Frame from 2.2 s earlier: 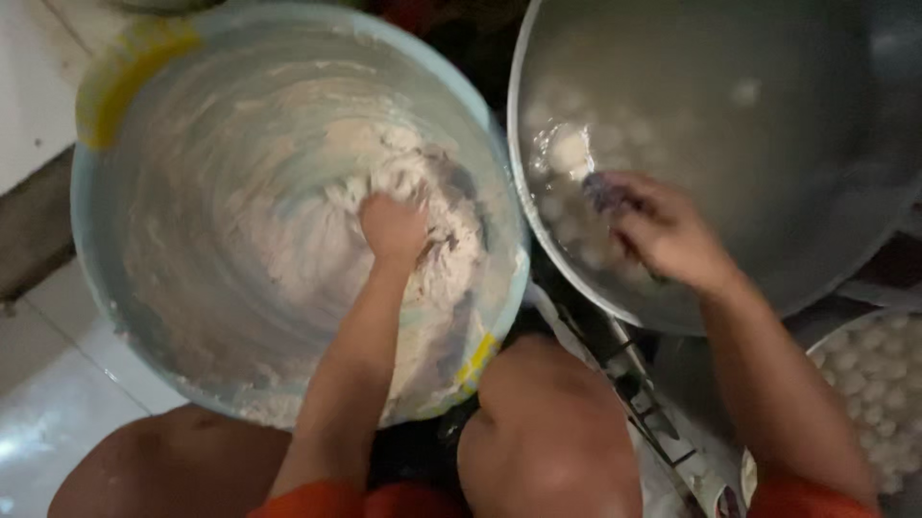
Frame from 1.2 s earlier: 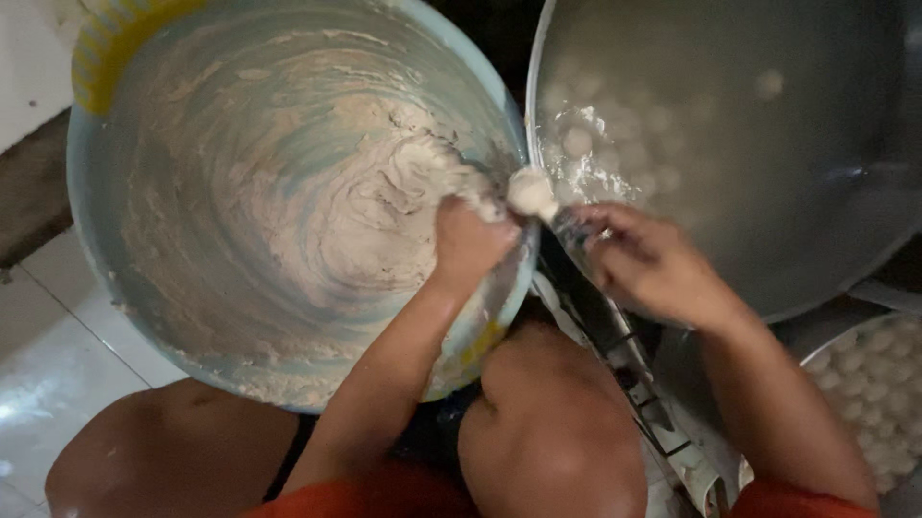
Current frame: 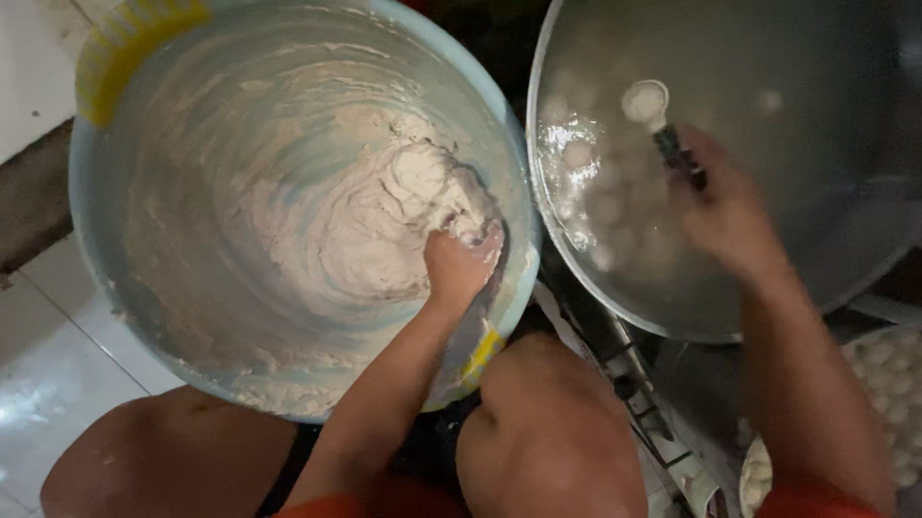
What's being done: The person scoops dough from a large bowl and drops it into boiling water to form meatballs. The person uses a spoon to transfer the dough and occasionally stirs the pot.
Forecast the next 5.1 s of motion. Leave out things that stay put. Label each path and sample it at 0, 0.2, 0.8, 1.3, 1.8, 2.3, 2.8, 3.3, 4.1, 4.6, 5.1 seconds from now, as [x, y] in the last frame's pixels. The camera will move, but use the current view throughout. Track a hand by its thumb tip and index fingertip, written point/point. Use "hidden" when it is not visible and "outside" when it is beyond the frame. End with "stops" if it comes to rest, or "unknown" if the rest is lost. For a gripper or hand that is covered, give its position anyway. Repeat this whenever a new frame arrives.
white scoop spoon with dark handle: [667, 138] [696, 125] [548, 239] [712, 101] [567, 235] [609, 159] [558, 232] [633, 139] [546, 234] [635, 111] [546, 230]
pale meatball dough: [406, 213] [406, 211] [402, 206] [411, 207] [408, 203] [403, 205] [398, 202] [401, 190] [383, 204] stops
left hand: [493, 231]/[475, 230] [490, 231]/[494, 219] [495, 229]/[476, 221] [483, 233]/[464, 227] [533, 226]/[517, 220] [493, 215]/[473, 216] [525, 224]/[513, 219] [431, 139]/[401, 170] [525, 225]/[515, 217] [492, 210]/[489, 204] [527, 218]/[520, 214]
right hand: [676, 177]/[676, 132] [697, 167]/[703, 131] [579, 267]/[557, 228] [725, 135]/[741, 101] [598, 270]/[586, 233] [630, 193]/[621, 161] [590, 270]/[578, 226] [653, 184]/[639, 167] [568, 258]/[556, 220] [650, 141]/[649, 105] [563, 254]/[552, 211]

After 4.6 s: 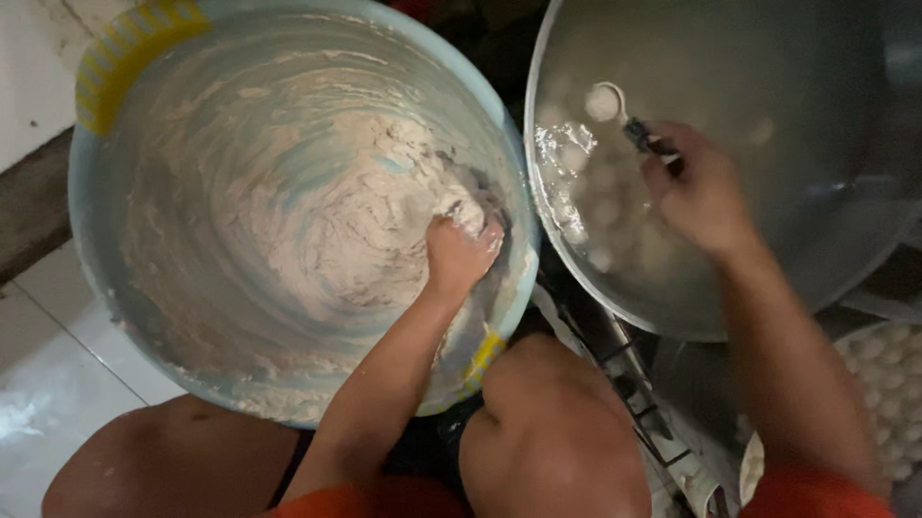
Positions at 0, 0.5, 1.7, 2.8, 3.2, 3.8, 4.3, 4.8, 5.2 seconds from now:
white scoop spoon with dark handle: [634, 131] [551, 248] [549, 255] [561, 267] [636, 213] [555, 266] [592, 192] [623, 184] [553, 275]
pale meatball dough: [396, 213] [396, 219] [396, 214] [409, 215] [407, 211] [406, 215] [418, 218] [408, 210] [414, 227]
left hand: [495, 223]/[491, 218] [529, 233]/[523, 229] [504, 234]/[493, 224] [533, 254]/[520, 248] [494, 235]/[479, 231] [527, 251]/[519, 247] [418, 191]/[398, 210] [512, 242]/[516, 229] [525, 247]/[522, 236]
right hand: [648, 160]/[647, 126] [568, 271]/[556, 230] [572, 281]/[554, 245] [581, 290]/[573, 252] [644, 254]/[645, 202] [572, 294]/[563, 247] [597, 232]/[595, 186] [630, 229]/[631, 202] [575, 305]/[561, 269]

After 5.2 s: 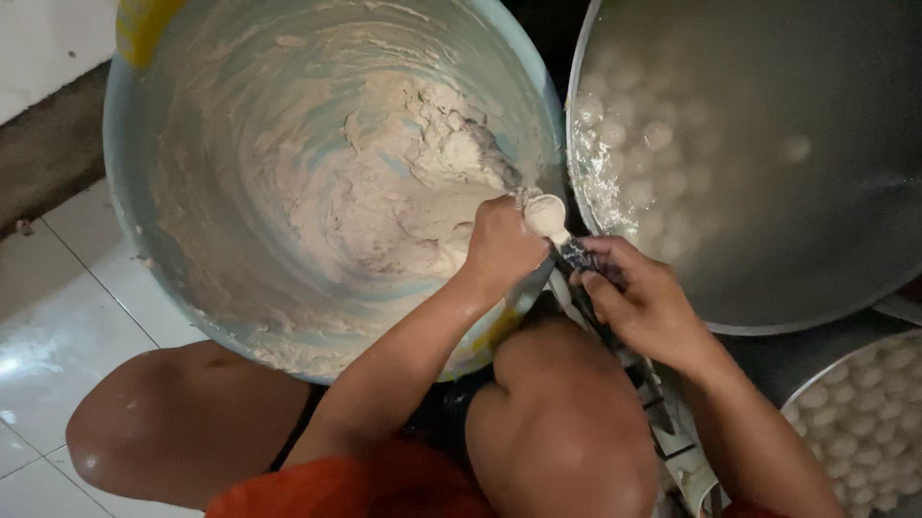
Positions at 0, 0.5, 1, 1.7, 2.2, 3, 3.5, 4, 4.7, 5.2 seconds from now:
white scoop spoon with dark handle: [569, 249] [738, 233] [578, 265] [764, 230] [591, 269] [679, 267] [578, 276] [739, 204] [568, 268] [729, 188]
pale meatball dough: [432, 190] [421, 176] [429, 183] [435, 183] [448, 176] [448, 180] [433, 174] stops
left hand: [543, 220]/[540, 208] [523, 212]/[510, 215] [558, 248]/[546, 241] [468, 262]/[473, 235] [554, 250]/[548, 235] [526, 241]/[526, 239] [528, 249]/[519, 232] [496, 214]/[484, 203] [544, 243]/[540, 230] [511, 214]/[511, 210]
right hand: [589, 280]/[578, 244] [739, 270]/[754, 243] [594, 297]/[590, 252] [774, 268]/[788, 250] [604, 303]/[607, 264] [682, 302]/[689, 266] [596, 306]/[586, 265] [732, 236]/[741, 211] [588, 295]/[578, 258] [733, 223]/[748, 193]

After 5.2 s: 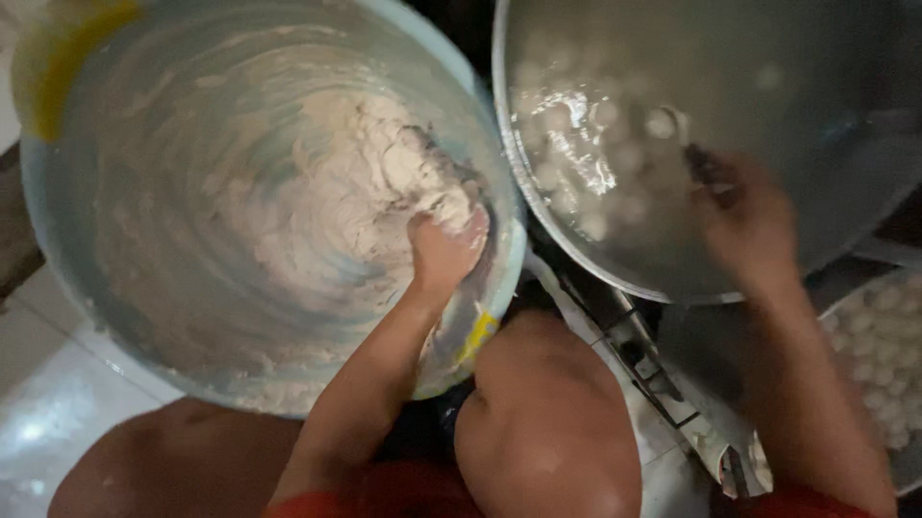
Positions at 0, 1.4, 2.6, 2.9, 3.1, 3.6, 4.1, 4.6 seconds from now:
white scoop spoon with dark handle: [691, 152] [719, 52] [607, 157] [529, 227] [560, 187] [598, 176] [536, 230] [685, 46]
pale meatball dough: [386, 187] [363, 188] [390, 201] [382, 204] [376, 195] [390, 202] [376, 199] [386, 190]
left hand: [477, 214]/[477, 210] [473, 196]/[471, 193] [502, 204]/[493, 206] [519, 212]/[509, 211] [486, 195]/[474, 206] [497, 212]/[498, 210] [468, 201]/[460, 202] [481, 207]/[479, 203]
right hand: [702, 188]/[712, 154] [718, 97]/[725, 77] [639, 197]/[626, 164] [557, 253]/[535, 214] [595, 216]/[572, 175] [631, 211]/[606, 169] [568, 249]/[541, 217] [700, 82]/[715, 53]

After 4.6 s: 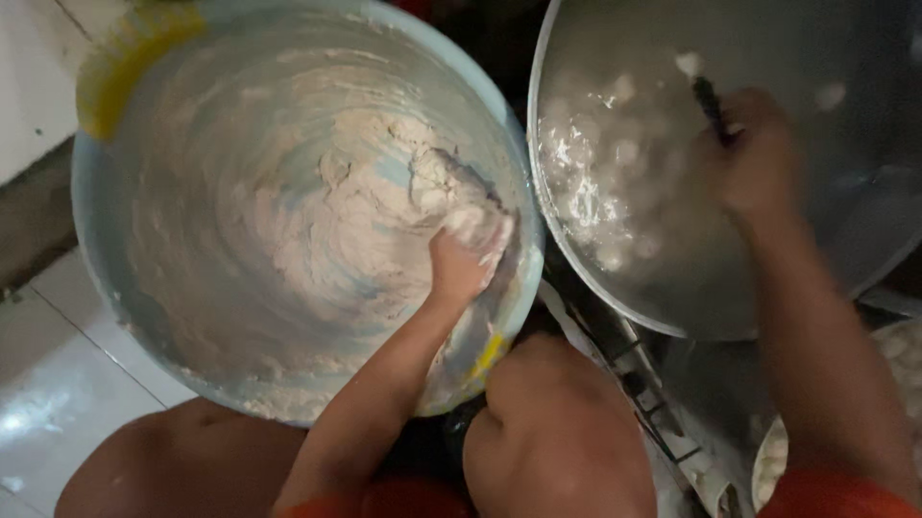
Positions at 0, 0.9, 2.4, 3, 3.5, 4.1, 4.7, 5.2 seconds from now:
white scoop spoon with dark handle: [703, 94] [612, 184] [600, 239] [599, 215] [733, 94] [548, 249] [597, 203] [549, 237]
pale meatball dough: [406, 209] [407, 208] [401, 214] [420, 223] [401, 202] [395, 203] [412, 198] [394, 199]
left hand: [498, 231]/[495, 227] [490, 216]/[481, 216] [516, 248]/[524, 231] [406, 240]/[396, 244] [509, 227]/[505, 221] [527, 232]/[516, 226] [514, 219]/[502, 220] [482, 213]/[471, 198]
right hand: [715, 128]/[731, 102] [632, 219]/[618, 189] [635, 277]/[620, 234] [633, 241]/[608, 201] [734, 133]/[753, 107] [575, 273]/[556, 240] [626, 243]/[609, 202] [582, 265]/[558, 227]

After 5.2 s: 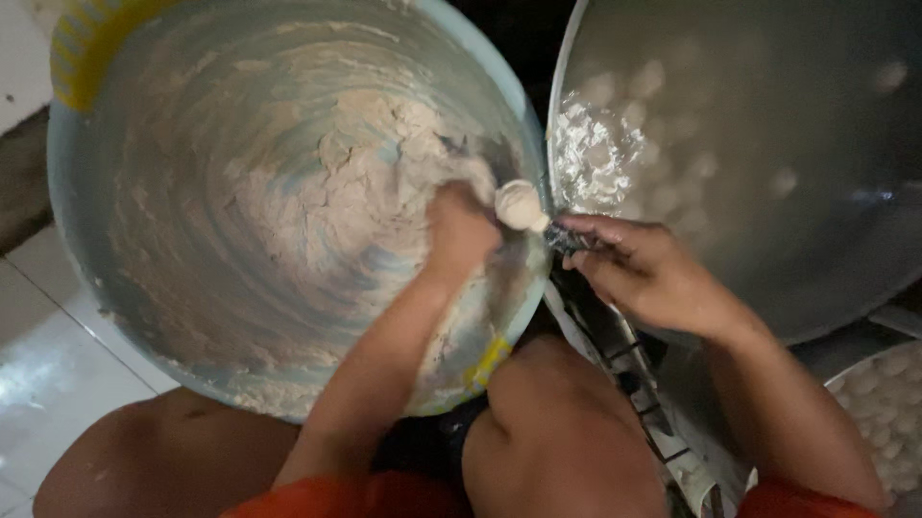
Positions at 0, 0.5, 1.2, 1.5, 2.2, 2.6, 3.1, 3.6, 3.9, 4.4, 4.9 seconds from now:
white scoop spoon with dark handle: [555, 235] [663, 70] [547, 244] [642, 109] [552, 259] [683, 155] [656, 204] [569, 275] [655, 234] [567, 286] [725, 246]
pale meatball dough: [392, 184] [397, 200] [389, 205] [396, 204] [395, 211] [421, 215] [430, 204] [426, 197] [431, 200] [431, 215] [419, 214]
left hand: [484, 203]/[473, 187] [502, 213]/[494, 194] [526, 226]/[510, 219] [507, 215]/[499, 210] [526, 238]/[517, 230] [432, 190]/[412, 201] [527, 223]/[518, 234] [512, 226]/[501, 224] [506, 233]/[500, 228] [546, 262]/[537, 255] [436, 256]/[424, 266]
right hand: [588, 266]/[564, 224] [669, 97]/[681, 70] [580, 268]/[561, 237] [656, 148]/[657, 108] [577, 285]/[560, 250] [689, 191]/[684, 167] [682, 238]/[671, 210] [595, 308]/[578, 262] [665, 276]/[666, 228] [582, 312]/[577, 267] [722, 287]/[732, 251]

